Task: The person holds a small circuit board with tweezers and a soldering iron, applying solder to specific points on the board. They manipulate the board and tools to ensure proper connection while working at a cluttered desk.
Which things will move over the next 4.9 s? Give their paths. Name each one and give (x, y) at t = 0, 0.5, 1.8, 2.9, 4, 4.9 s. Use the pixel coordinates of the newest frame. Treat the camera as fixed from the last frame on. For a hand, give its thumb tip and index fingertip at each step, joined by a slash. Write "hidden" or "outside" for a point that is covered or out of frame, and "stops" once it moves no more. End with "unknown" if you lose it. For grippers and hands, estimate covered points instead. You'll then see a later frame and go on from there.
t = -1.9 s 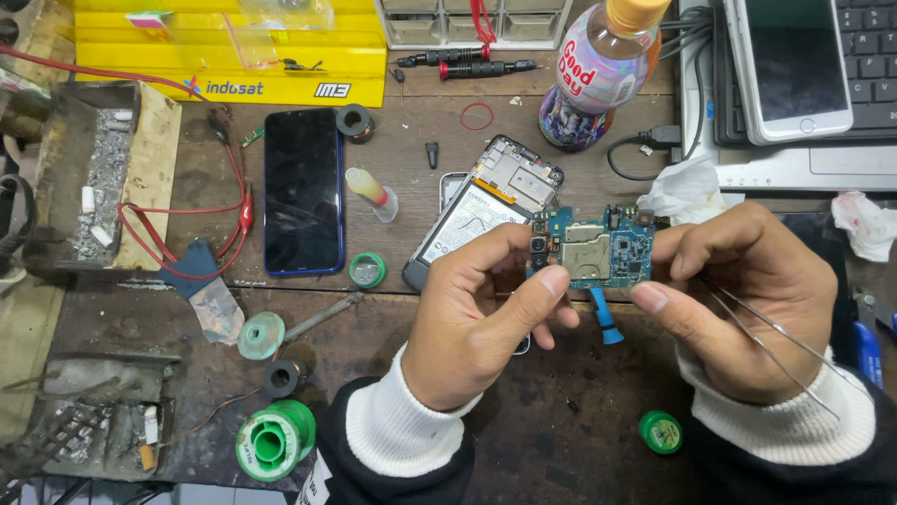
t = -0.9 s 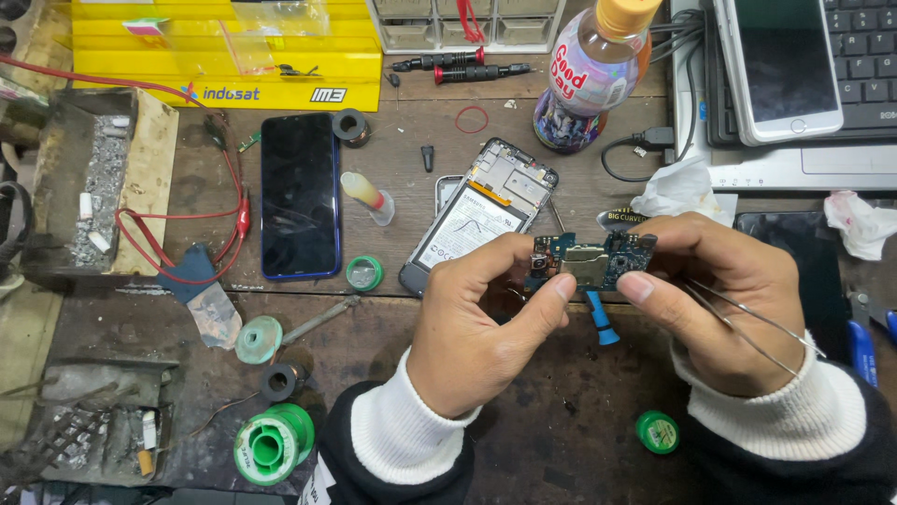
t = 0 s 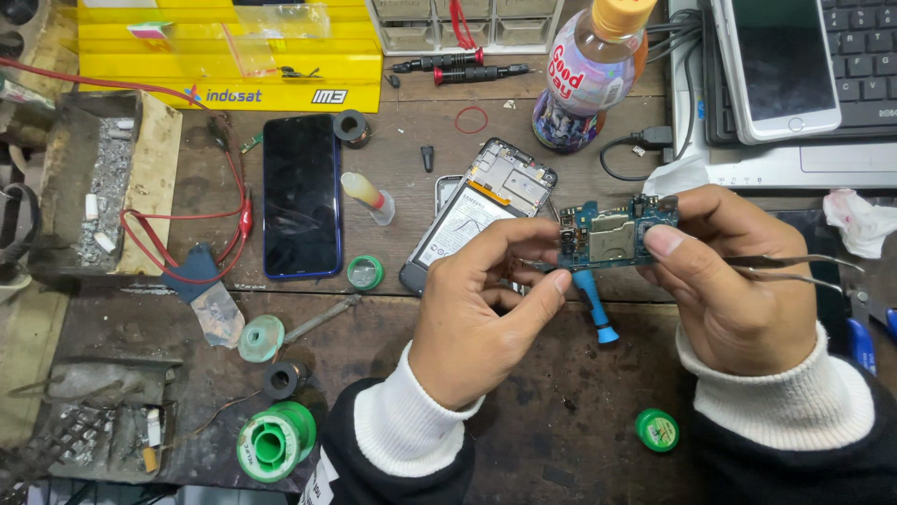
small blue circuit board: (617, 234) (617, 243) (584, 237) (518, 197) (583, 249) (573, 275)
curved metal tweezers: (771, 267) (747, 272) (742, 270) (636, 236) (640, 265) (640, 265)
left hand: (565, 282)/(559, 234) (557, 276)/(555, 226) (556, 266)/(535, 239) (492, 225)/(476, 215) (550, 270)/(538, 250) (572, 286)/(567, 275)
right hand: (659, 236)/(657, 232) (634, 249)/(639, 236) (636, 249)/(636, 242) (625, 244)/(643, 238) (608, 272)/(610, 264) (610, 273)/(614, 257)

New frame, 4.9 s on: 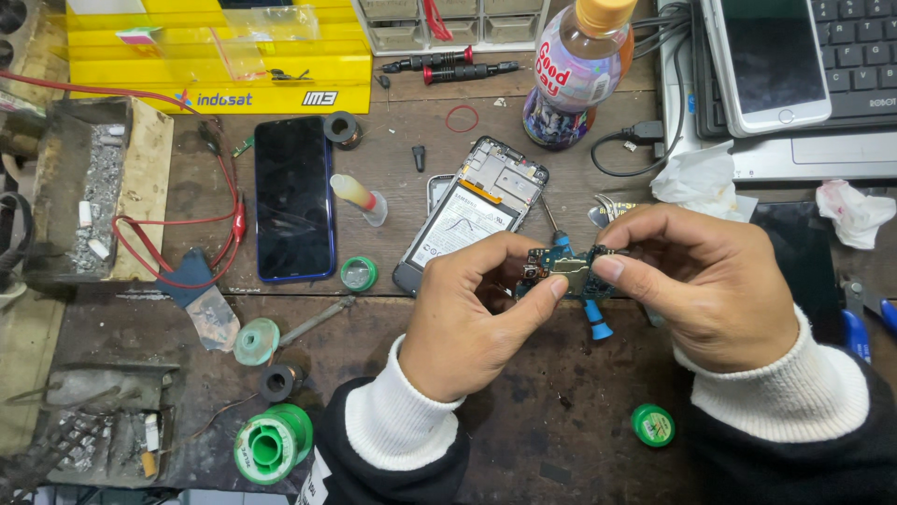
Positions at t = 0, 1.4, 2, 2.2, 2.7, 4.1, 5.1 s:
small blue circuit board: (565, 272) (542, 238) (540, 237) (541, 236) (543, 233) (588, 230) (556, 339)
left hand: (562, 283)/(557, 272) (533, 252)/(515, 245) (524, 248)/(512, 243) (523, 248)/(512, 242) (522, 249)/(524, 233) (492, 221)/(533, 196) (573, 328)/(553, 264)
right hand: (602, 269)/(606, 253) (674, 193)/(662, 187) (676, 192)/(662, 186) (674, 194)/(661, 189) (671, 194)/(653, 190) (626, 236)/(638, 229) (605, 292)/(582, 273)

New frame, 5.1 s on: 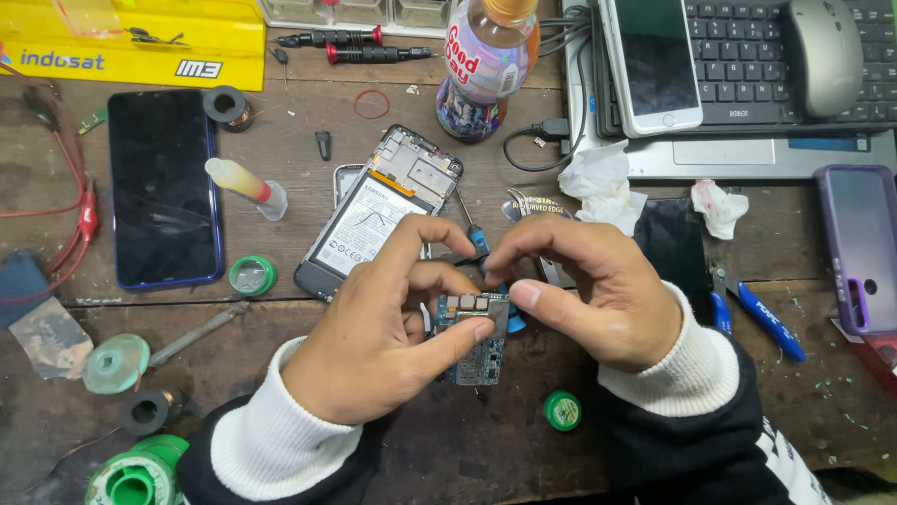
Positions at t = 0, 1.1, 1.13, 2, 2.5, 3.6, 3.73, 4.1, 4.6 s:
small blue circuit board: (471, 338) (438, 274) (438, 274) (434, 345) (437, 370) (436, 378) (436, 381) (423, 386) (423, 386)
left hand: (488, 326)/(466, 260) (467, 278)/(439, 216) (466, 277)/(438, 216) (461, 381)/(439, 319) (466, 400)/(441, 347) (434, 431)/(416, 367) (429, 444)/(406, 379) outside outside
right hand: (517, 288)/(495, 269) (492, 279)/(493, 285) (492, 277)/(494, 286) (506, 301)/(466, 278) (509, 377)/(467, 333) (493, 363)/(475, 366) (489, 361)/(474, 364) (486, 334)/(474, 329) (484, 294)/(477, 277)

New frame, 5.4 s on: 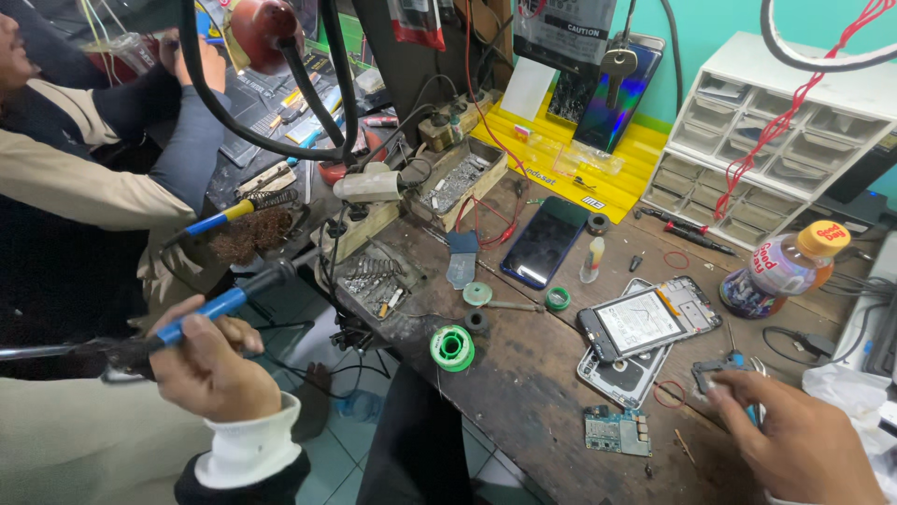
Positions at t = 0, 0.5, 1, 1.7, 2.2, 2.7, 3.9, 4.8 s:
blue-handled soldering iron: (231, 297) outside outside outside outside outside outside outside
small jar with green lid: outside outside outside outside (541, 383) (535, 379) stops
right hand: (721, 401)/(718, 380) outside outside outside outside outside outside outside

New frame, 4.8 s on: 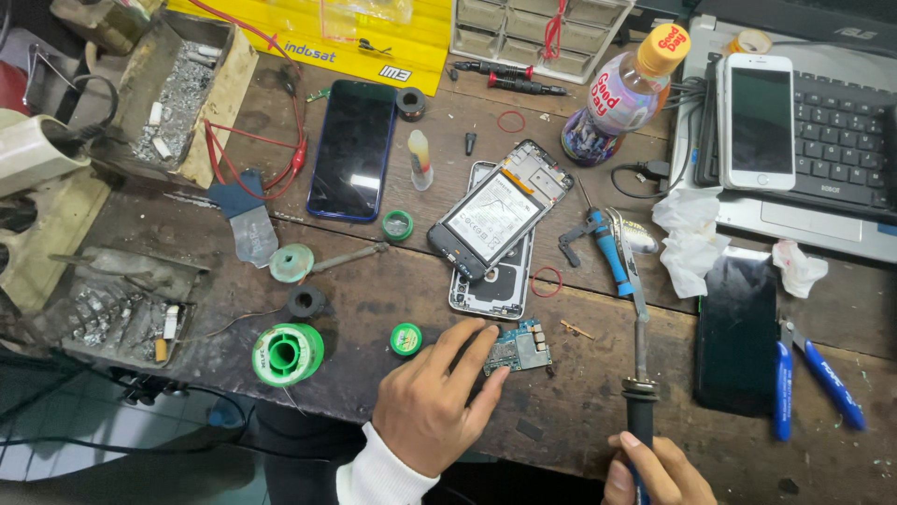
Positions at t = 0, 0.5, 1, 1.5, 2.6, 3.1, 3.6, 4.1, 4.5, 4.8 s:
blue-handled soldering iron: (641, 418) (641, 411) (643, 418) (668, 407) (662, 377) (645, 499) (676, 407) (631, 480) (629, 445) (585, 499)
green solder wire spool: (287, 353) (287, 353) (285, 353) (375, 383) (603, 378) outside (595, 424) outside (565, 472) outside
left hand: (502, 364)/(495, 331) (482, 379)/(479, 350) (314, 366)/(238, 331) (379, 423)/(376, 349) (502, 502)/(499, 501) (517, 414)/(519, 423) outside (531, 484)/(536, 492) outside outside
right hand: (622, 457)/(623, 431) (621, 457)/(626, 428) (624, 455)/(624, 429) (572, 476)/(615, 443) (596, 412)/(625, 396) outside (592, 471)/(637, 443) outside outside/(595, 484) outside

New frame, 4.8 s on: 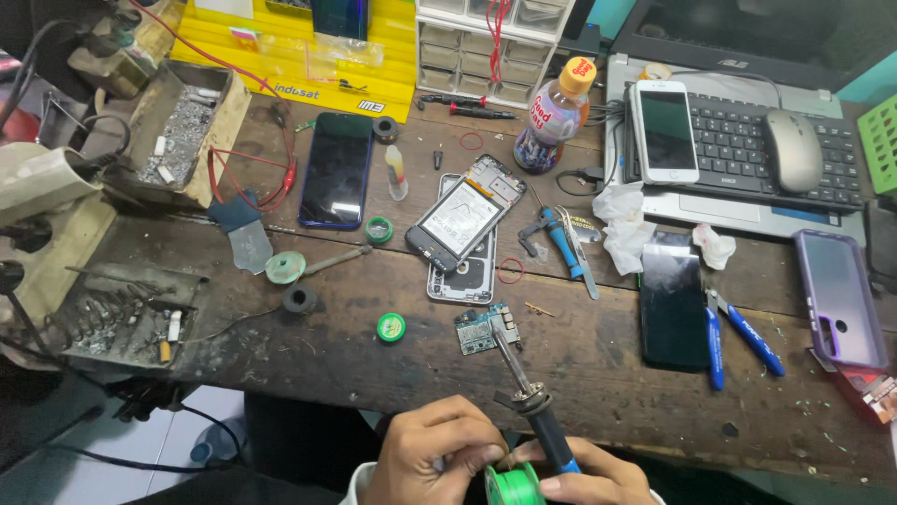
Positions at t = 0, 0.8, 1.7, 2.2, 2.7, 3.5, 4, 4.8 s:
blue-handled soldering iron: (547, 428) (550, 393) (515, 403) (527, 398) (512, 398) (519, 414) (487, 416) (487, 415)
green solder wire spool: (514, 487) (509, 424) (459, 418) (468, 419) (455, 423) (464, 435) (463, 444) (459, 455)
right hand: outside/(539, 480) (525, 456)/(518, 420) (488, 454)/(494, 449) (496, 442)/(492, 432) (495, 443)/(489, 442) (496, 477)/(503, 459) (482, 485)/(469, 462) (463, 467)/(470, 466)

